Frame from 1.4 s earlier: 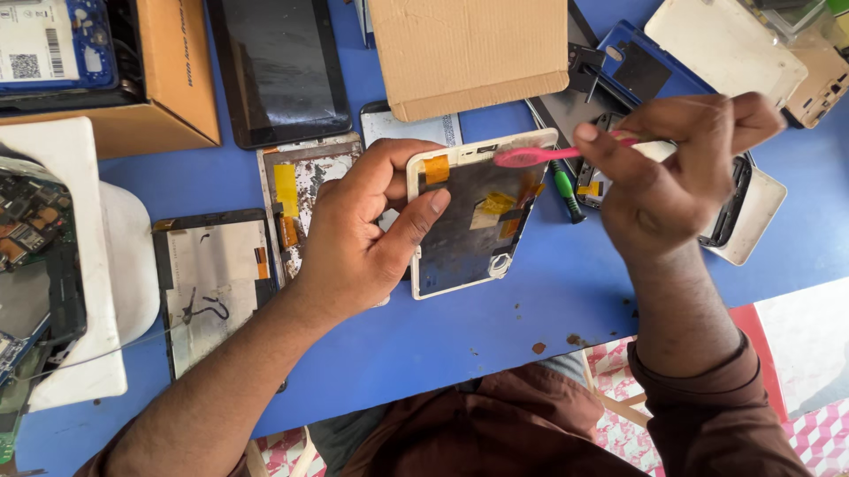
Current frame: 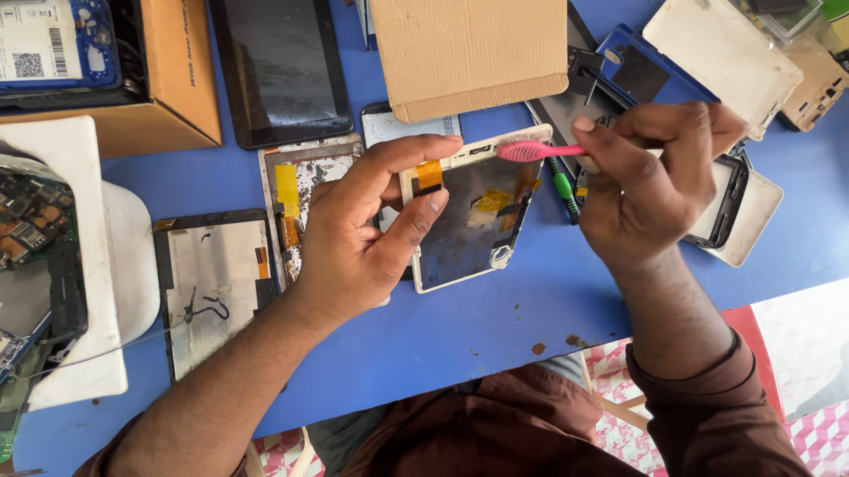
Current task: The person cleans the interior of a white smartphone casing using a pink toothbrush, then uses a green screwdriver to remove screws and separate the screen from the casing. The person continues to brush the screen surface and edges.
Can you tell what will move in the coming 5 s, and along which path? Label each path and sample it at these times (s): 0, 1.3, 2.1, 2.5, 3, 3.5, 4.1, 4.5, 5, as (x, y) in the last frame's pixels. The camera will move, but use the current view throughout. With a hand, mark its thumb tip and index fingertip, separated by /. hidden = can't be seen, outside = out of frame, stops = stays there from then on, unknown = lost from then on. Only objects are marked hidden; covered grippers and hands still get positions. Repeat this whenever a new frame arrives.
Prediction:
white-framed tablet screen casing: (475, 215) (473, 222) (467, 236) (472, 238) (464, 237) (461, 235) (462, 234) (467, 236) (475, 237)
pink toothbrush: (574, 150) (559, 163) (534, 166) (528, 172) (569, 140) (561, 154) (528, 175) (527, 182) (555, 171)
left hand: (442, 197)/(444, 147) (433, 198)/(437, 159) (422, 181)/(441, 163) (426, 185)/(443, 165) (419, 181)/(436, 162) (418, 179)/(434, 162) (418, 182)/(433, 161) (422, 187)/(438, 168) (429, 187)/(448, 170)
right hand: (587, 125)/(581, 120) (554, 153)/(585, 145) (531, 173)/(563, 164) (519, 169)/(553, 172) (553, 151)/(592, 146) (556, 160)/(594, 160) (517, 175)/(554, 168) (518, 179)/(556, 182) (542, 174)/(575, 160)

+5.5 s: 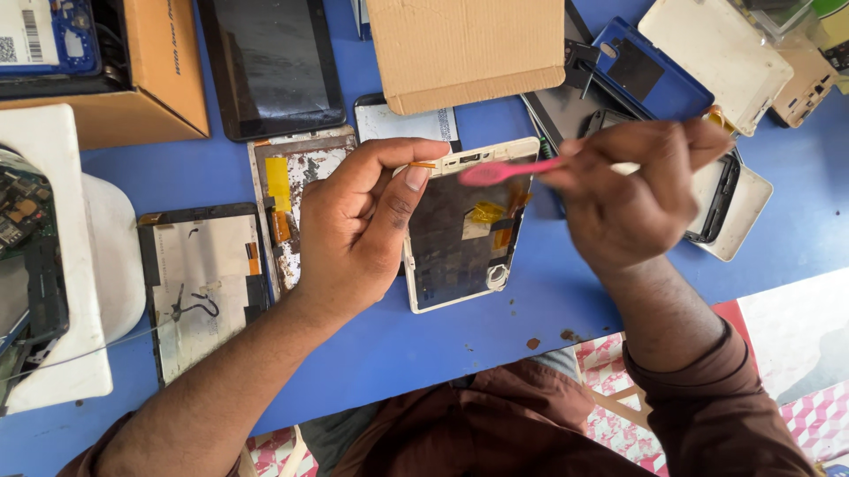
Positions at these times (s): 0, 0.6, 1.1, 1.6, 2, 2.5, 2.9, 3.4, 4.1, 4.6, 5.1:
white-framed tablet screen casing: (464, 228) (457, 230) (455, 224) (458, 220) (453, 218) (453, 211) (463, 216) (469, 221) (504, 267) (474, 228) (460, 211)
pink toothbrush: (544, 167) (518, 174) (531, 165) (576, 137) (568, 141) (598, 129) (563, 146) (572, 151) (636, 91) (618, 127) (563, 143)
left hand: (420, 173)/(436, 154) (412, 171)/(429, 152) (409, 166)/(426, 148) (410, 164)/(426, 143) (405, 158)/(421, 136) (398, 155)/(414, 142) (412, 169)/(424, 144) (417, 183)/(427, 155) (428, 225)/(440, 197) (418, 177)/(430, 156) (408, 166)/(420, 145)
right hand: (530, 168)/(565, 161) (506, 183)/(536, 166) (523, 170)/(554, 165) (563, 133)/(594, 138) (571, 136)/(600, 153) (602, 137)/(644, 115) (564, 145)/(594, 140) (565, 141)/(597, 147) (631, 89)/(659, 83) (626, 118)/(640, 111) (587, 119)/(585, 141)

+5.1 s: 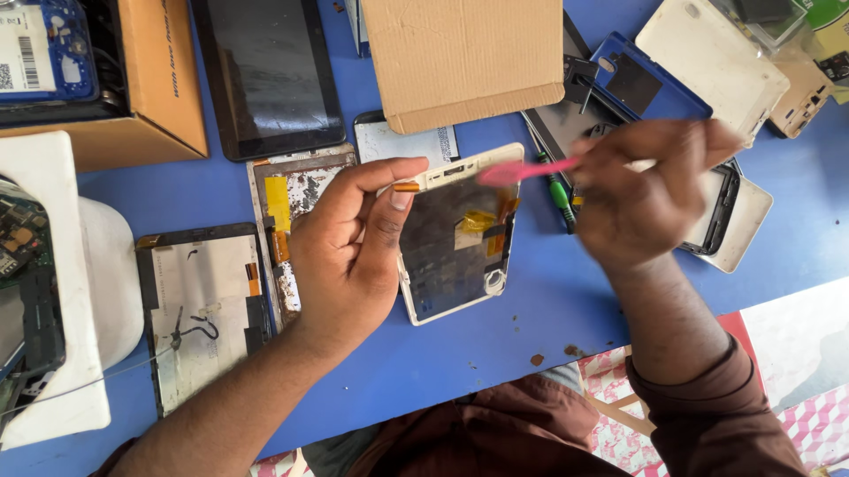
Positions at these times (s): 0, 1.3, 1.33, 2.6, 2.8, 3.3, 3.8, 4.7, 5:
pink toothbrush: (560, 166) (529, 169) (526, 173) (471, 221) (501, 185) (489, 188) (539, 145) (524, 144) (526, 143)
left hand: (403, 193)/(414, 171) (409, 194)/(425, 194) (409, 195)/(426, 193) (409, 195)/(429, 188) (405, 194)/(427, 186) (399, 190)/(418, 178) (397, 186)/(417, 169) (425, 206)/(424, 162) (429, 208)/(426, 166)
right hand: (584, 142)/(582, 163) (531, 144)/(538, 150) (526, 153)/(533, 161) (479, 208)/(493, 213) (503, 166)/(519, 182) (497, 178)/(503, 177) (534, 143)/(555, 135) (532, 145)/(545, 142) (532, 146)/(544, 139)

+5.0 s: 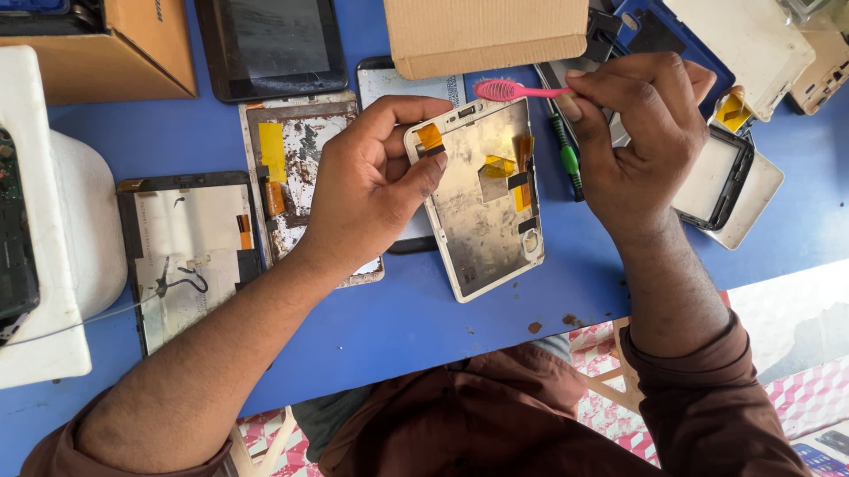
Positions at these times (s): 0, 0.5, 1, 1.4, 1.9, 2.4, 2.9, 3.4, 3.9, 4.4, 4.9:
white-framed tablet screen casing: (479, 197) (477, 194) (471, 182) (482, 165) (495, 155) (497, 180) (491, 160) (502, 158) (491, 153) (497, 152) (504, 147)
pink toothbrush: (557, 93) (549, 96) (529, 114) (527, 120) (556, 100) (517, 127) (561, 86) (591, 79) (520, 128) (543, 114) (559, 102)
left hand: (446, 159)/(446, 112) (442, 159)/(443, 110) (434, 154)/(431, 98) (438, 155)/(433, 101) (447, 167)/(428, 123) (455, 181)/(462, 108) (447, 165)/(450, 80) (454, 171)/(463, 79) (447, 171)/(444, 78) (453, 173)/(450, 79) (462, 169)/(462, 79)
right hand: (564, 96)/(578, 88) (555, 101)/(569, 93) (539, 105)/(553, 108) (542, 115)/(556, 114) (555, 98)/(576, 102) (520, 131)/(540, 120) (561, 79)/(577, 84) (586, 76)/(610, 73) (525, 124)/(542, 119) (541, 112)/(562, 116) (552, 102)/(573, 97)

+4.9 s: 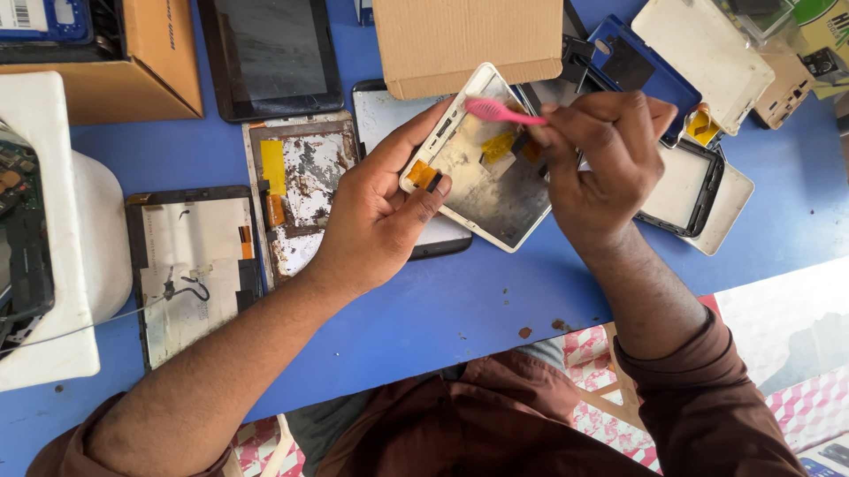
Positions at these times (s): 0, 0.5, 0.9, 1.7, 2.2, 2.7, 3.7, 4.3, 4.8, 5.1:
white-framed tablet screen casing: (488, 160) (487, 160) (486, 157) (486, 159) (493, 159) (498, 165) (498, 160) (477, 165) (459, 160) (458, 161)
pink toothbrush: (536, 121) (514, 143) (528, 133) (515, 141) (558, 132) (534, 143) (587, 107) (502, 131) (463, 175) (480, 188)
left hand: (451, 181)/(447, 102) (447, 185)/(441, 108) (450, 185)/(445, 104) (443, 190)/(436, 112) (452, 193)/(447, 112) (456, 200)/(459, 117) (449, 184)/(450, 114) (421, 154)/(437, 108) (388, 131)/(420, 108) (385, 127)/(416, 106)
right hand: (530, 120)/(548, 116) (509, 137)/(532, 132) (521, 128)/(541, 122) (515, 138)/(536, 141) (549, 132)/(576, 131) (529, 144)/(557, 139) (582, 103)/(605, 98) (504, 135)/(519, 128) (462, 183)/(477, 165) (479, 195)/(496, 179)

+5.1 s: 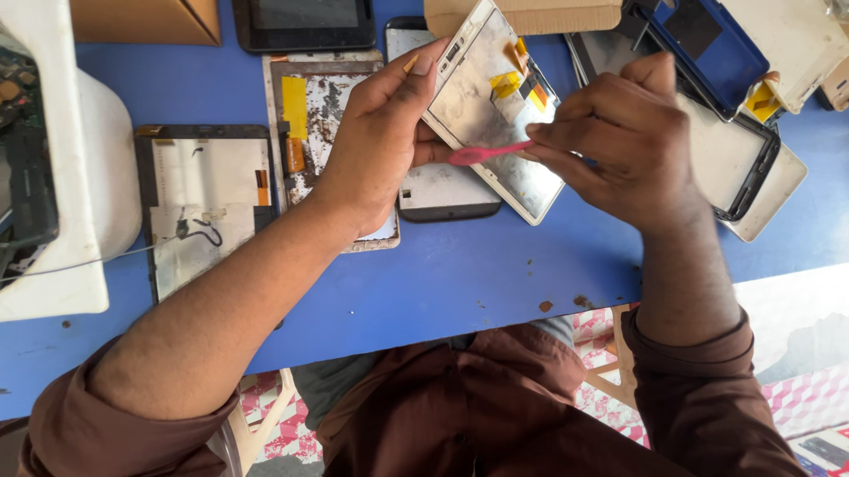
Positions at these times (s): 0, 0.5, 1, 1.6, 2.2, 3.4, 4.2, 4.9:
white-framed tablet screen casing: (499, 111) (505, 126) (490, 104) (472, 98) (437, 44) (432, 11) outside outside
pink toothbrush: (520, 146) (523, 158) (514, 147) (500, 145) (502, 133) (533, 125) (571, 96) (585, 84)
left hand: (423, 61)/(457, 41) (435, 77)/(470, 57) (418, 60)/(460, 39) (442, 74)/(445, 25) (359, 13)/outside outside outside outside
right hand: (518, 154)/(540, 137) (517, 165)/(530, 148) (503, 155)/(529, 138) (496, 154)/(523, 140) (502, 140)/(522, 129) (526, 137)/(553, 129) (552, 97)/(585, 100) (578, 89)/(609, 81)

